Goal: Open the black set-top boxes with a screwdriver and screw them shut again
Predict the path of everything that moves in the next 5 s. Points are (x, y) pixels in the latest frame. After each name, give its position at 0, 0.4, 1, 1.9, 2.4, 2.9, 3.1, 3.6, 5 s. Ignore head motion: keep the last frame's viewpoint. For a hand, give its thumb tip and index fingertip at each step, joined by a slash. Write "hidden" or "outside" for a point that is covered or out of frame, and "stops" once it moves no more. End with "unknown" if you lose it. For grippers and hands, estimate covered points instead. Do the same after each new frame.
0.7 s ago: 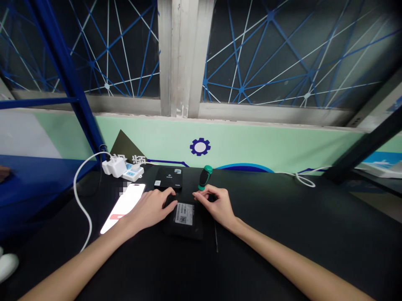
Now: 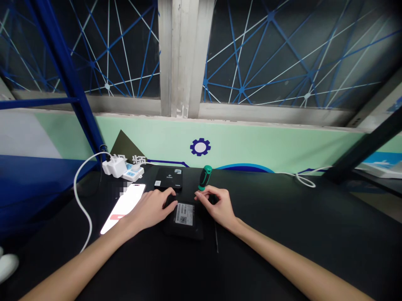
left hand: (175, 201)/(175, 197) (175, 200)/(175, 197) (175, 201)/(175, 198) (175, 201)/(174, 198) (173, 207)/(162, 211) (175, 202)/(172, 202) (175, 201)/(178, 193) (175, 202)/(173, 196) (177, 203)/(172, 197)
right hand: (196, 193)/(198, 201) (196, 193)/(198, 199) (198, 193)/(197, 197) (197, 192)/(199, 195) (200, 188)/(202, 191) (200, 190)/(202, 195) (199, 194)/(201, 200) (198, 195)/(201, 202) (194, 195)/(204, 200)

